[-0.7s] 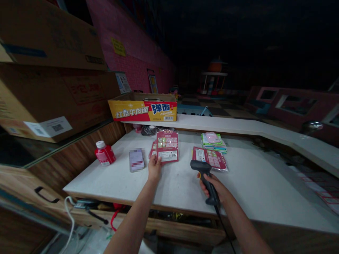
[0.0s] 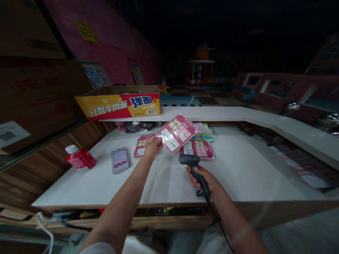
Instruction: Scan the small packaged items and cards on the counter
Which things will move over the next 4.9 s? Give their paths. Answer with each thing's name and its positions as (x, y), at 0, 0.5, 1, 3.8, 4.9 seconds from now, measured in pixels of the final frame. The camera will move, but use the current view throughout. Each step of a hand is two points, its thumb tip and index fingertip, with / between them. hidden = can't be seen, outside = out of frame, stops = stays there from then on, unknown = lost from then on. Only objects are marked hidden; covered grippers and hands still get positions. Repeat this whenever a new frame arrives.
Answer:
black handheld barcode scanner: (194, 171) (195, 170) (196, 169) (185, 173) (196, 172)
red plastic-wrapped card packet: (176, 133) (192, 148) (196, 149) (201, 151) (201, 151)
red plastic-wrapped card packet: (144, 145) (144, 145) (144, 145) (154, 142) (179, 140)
left hand: (163, 138)/(161, 138) (180, 140)/(178, 142) (183, 158)/(187, 152) (148, 154)/(147, 152) (165, 131)/(165, 134)
right hand: (194, 168)/(189, 172) (194, 166)/(189, 171) (195, 165)/(189, 169) (177, 171)/(180, 172) (194, 167)/(189, 172)

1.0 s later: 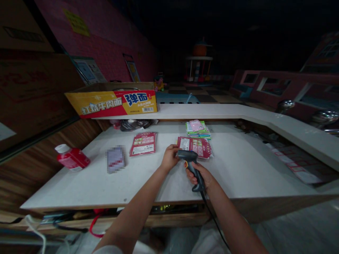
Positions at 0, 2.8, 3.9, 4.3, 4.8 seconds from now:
black handheld barcode scanner: (192, 167) (181, 172) (192, 170) stops
red plastic-wrapped card packet: (144, 143) (149, 141) (175, 138) (188, 145) (194, 147)
left hand: (179, 156)/(183, 150) (143, 153)/(143, 151) (161, 129)/(161, 132) (177, 136)/(174, 140) (179, 158)/(183, 152)
right hand: (191, 163)/(186, 167) (173, 170)/(176, 170) (191, 166)/(186, 170) stops

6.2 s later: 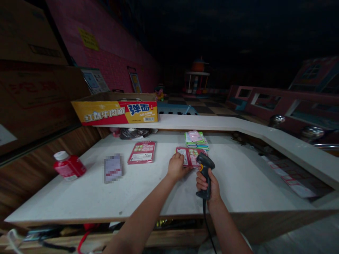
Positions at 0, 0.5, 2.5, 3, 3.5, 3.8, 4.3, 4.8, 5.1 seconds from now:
black handheld barcode scanner: (205, 173) (202, 175) (192, 178) (177, 176) (184, 181) (196, 180) (198, 179) (199, 177) (200, 177)
red plastic-wrapped card packet: (142, 152) (142, 152) (152, 147) (150, 148) (149, 148) (149, 147) (170, 149) (186, 155) (194, 155)
left hand: (191, 168)/(186, 160) (187, 164)/(182, 156) (147, 160)/(145, 158) unknown
right hand: (208, 169)/(204, 174) (203, 169)/(200, 175) (187, 173)/(187, 174) (169, 174)/(174, 176) (178, 177)/(180, 179) (194, 175)/(190, 179) (198, 173)/(192, 177) (199, 172)/(193, 175) (201, 172)/(195, 175)

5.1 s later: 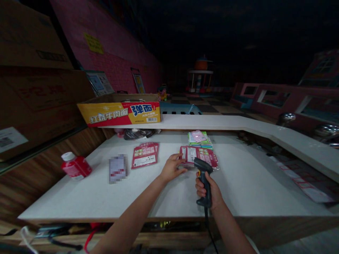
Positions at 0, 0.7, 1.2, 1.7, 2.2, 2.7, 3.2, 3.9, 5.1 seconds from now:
black handheld barcode scanner: (204, 179) (207, 177) (224, 177) (224, 177) (214, 174) (201, 176) stops
red plastic-wrapped card packet: (197, 155) (211, 158) (211, 157) (197, 157) stops
red plastic-wrapped card packet: (145, 156) (145, 156) (145, 156) (145, 156) (145, 156) (146, 156) (147, 154) (152, 154) (153, 154)
left hand: (187, 171)/(186, 161) (196, 170)/(198, 160) (204, 167)/(207, 167) (186, 168)/(188, 161) (190, 166)/(186, 162) (163, 160)/(160, 155) (152, 161)/(137, 156) (149, 162)/(136, 159) (148, 156)/(141, 156)
right hand: (205, 173)/(198, 176) (210, 172)/(205, 177) (228, 174)/(223, 178) (228, 174)/(223, 175) (217, 169)/(213, 174) (200, 171)/(196, 173) stops

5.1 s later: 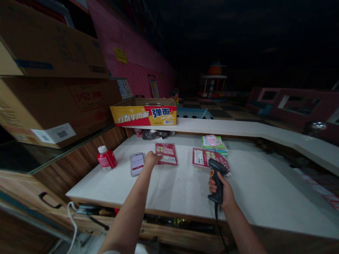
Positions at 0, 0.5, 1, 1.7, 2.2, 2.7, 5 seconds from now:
black handheld barcode scanner: (217, 177) (207, 180) (193, 177) (217, 183) (219, 181) (219, 180) (217, 183)
red plastic-wrapped card packet: (166, 154) (166, 149) (166, 149) (165, 151) (180, 144) (199, 157) (212, 160)
left hand: (164, 154)/(159, 154) (160, 157)/(161, 157) (160, 158)/(161, 157) (165, 160)/(161, 155) (169, 141)/(169, 144) (191, 146)/(188, 148) (161, 156)/(159, 157)
right hand: (216, 173)/(213, 175) (201, 175)/(201, 176) (186, 173)/(190, 178) (215, 178)/(210, 180) (219, 177)/(214, 180) (221, 176)/(214, 179) (215, 178)/(211, 180)

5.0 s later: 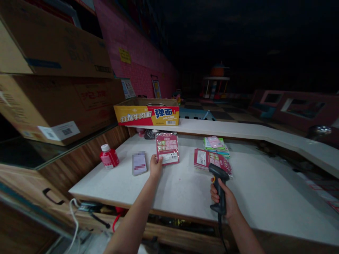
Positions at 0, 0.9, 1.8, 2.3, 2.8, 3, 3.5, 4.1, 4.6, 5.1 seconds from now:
black handheld barcode scanner: (219, 185) (194, 177) (220, 186) (223, 186) (223, 185) (224, 186) (224, 186) (224, 188) (223, 187) (195, 179)
red plastic-wrapped card packet: (167, 148) (164, 149) (165, 147) (194, 149) (208, 155) (214, 157) (213, 158) (212, 161) stops
red plastic-wrapped card packet: hidden hidden (177, 150) (177, 150) (177, 150) (177, 150) (177, 150) (171, 153) (169, 151) (163, 151)
left hand: (163, 156)/(161, 156) (162, 157)/(161, 157) (166, 158)/(160, 153) (181, 143)/(178, 146) unknown
right hand: (217, 179)/(213, 182) (187, 172)/(192, 178) (219, 180)/(215, 184) (222, 180)/(216, 182) (222, 180)/(217, 182) (223, 180)/(217, 182) (223, 181)/(218, 183) (222, 183)/(219, 185) (221, 182)/(217, 184) (188, 176)/(192, 179)

